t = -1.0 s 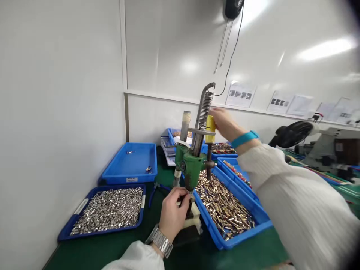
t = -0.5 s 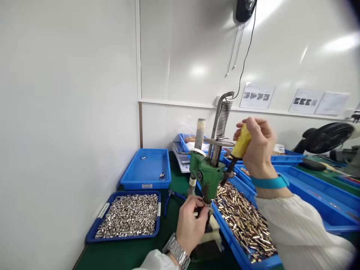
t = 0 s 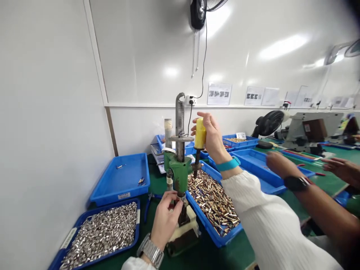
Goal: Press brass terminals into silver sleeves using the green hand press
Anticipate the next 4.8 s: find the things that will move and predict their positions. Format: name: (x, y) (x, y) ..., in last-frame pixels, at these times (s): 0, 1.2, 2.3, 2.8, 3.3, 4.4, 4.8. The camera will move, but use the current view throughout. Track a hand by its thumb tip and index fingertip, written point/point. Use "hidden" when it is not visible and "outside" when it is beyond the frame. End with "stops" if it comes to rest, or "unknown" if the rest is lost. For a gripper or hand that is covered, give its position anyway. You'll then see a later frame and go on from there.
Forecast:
press lever with yellow handle: (200, 133) (192, 132) stops
brass terminal with silver sleeve: (180, 197) (166, 188) (162, 189) (121, 177) hidden hidden hidden
left hand: (181, 199)/(181, 202) (164, 188)/(166, 189) (166, 191)/(165, 192) (128, 201)/(128, 200) (128, 205)/(126, 209) (177, 190)/(179, 197) (177, 191)/(181, 199)

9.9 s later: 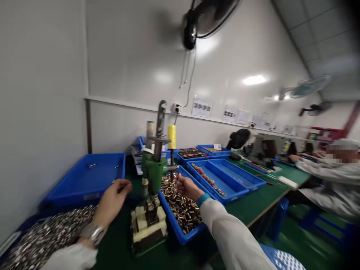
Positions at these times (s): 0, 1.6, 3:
left hand: (136, 184)/(131, 189) (140, 198)/(145, 197) (147, 194)/(148, 197)

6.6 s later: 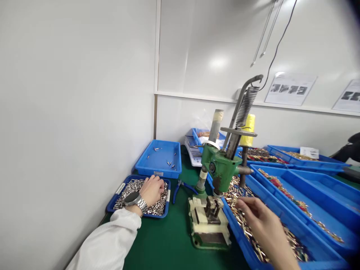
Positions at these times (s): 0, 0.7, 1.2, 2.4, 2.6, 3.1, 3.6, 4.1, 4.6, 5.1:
press lever with yellow handle: (247, 130) (247, 130) (247, 130) (247, 130) (246, 128) (272, 134) (249, 129) stops
brass terminal: (235, 201) (216, 196) (216, 195) (219, 198) (219, 196) (218, 198) (219, 197) hidden hidden hidden
silver sleeve: hidden (208, 186) (211, 189) (217, 196) (217, 194) (216, 196) (218, 195) hidden hidden hidden
left hand: (162, 188)/(162, 191) (206, 186)/(210, 185) (213, 189)/(213, 188) (217, 198)/(219, 197) (217, 197)/(218, 199) (216, 198)/(216, 200) (219, 198)/(216, 199) (178, 158)/(175, 155) (159, 187)/(159, 190) (169, 180)/(167, 185)
right hand: (237, 201)/(238, 203) (216, 205)/(215, 200) (218, 213)/(216, 197) (268, 109)/(273, 105) (244, 103)/(248, 106) (279, 104)/(268, 113) (236, 181)/(235, 183) (245, 199)/(250, 207) (239, 189)/(241, 196) (258, 188)/(254, 191)

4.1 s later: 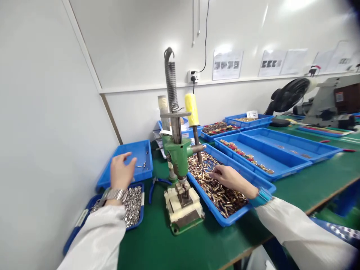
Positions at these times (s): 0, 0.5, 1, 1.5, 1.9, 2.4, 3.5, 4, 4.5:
silver sleeve: hidden hidden hidden (173, 178) (177, 178) (178, 182) stops
left hand: (138, 160)/(135, 157) (127, 198)/(130, 200) (134, 186)/(135, 192) (171, 174)/(173, 177) (174, 176)/(176, 175) (180, 180)/(181, 180) (182, 184)/(182, 183) stops
right hand: (209, 172)/(214, 176) (204, 164)/(208, 170) (216, 158)/(215, 162) (185, 191)/(185, 203) (182, 185)/(180, 199) (182, 184)/(179, 198) (199, 121)/(197, 118) (179, 87)/(184, 98) (179, 89)/(185, 98)

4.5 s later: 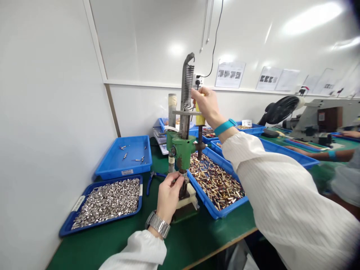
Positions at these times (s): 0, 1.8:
right hand: (191, 90)/(195, 99) (197, 151)/(202, 157)

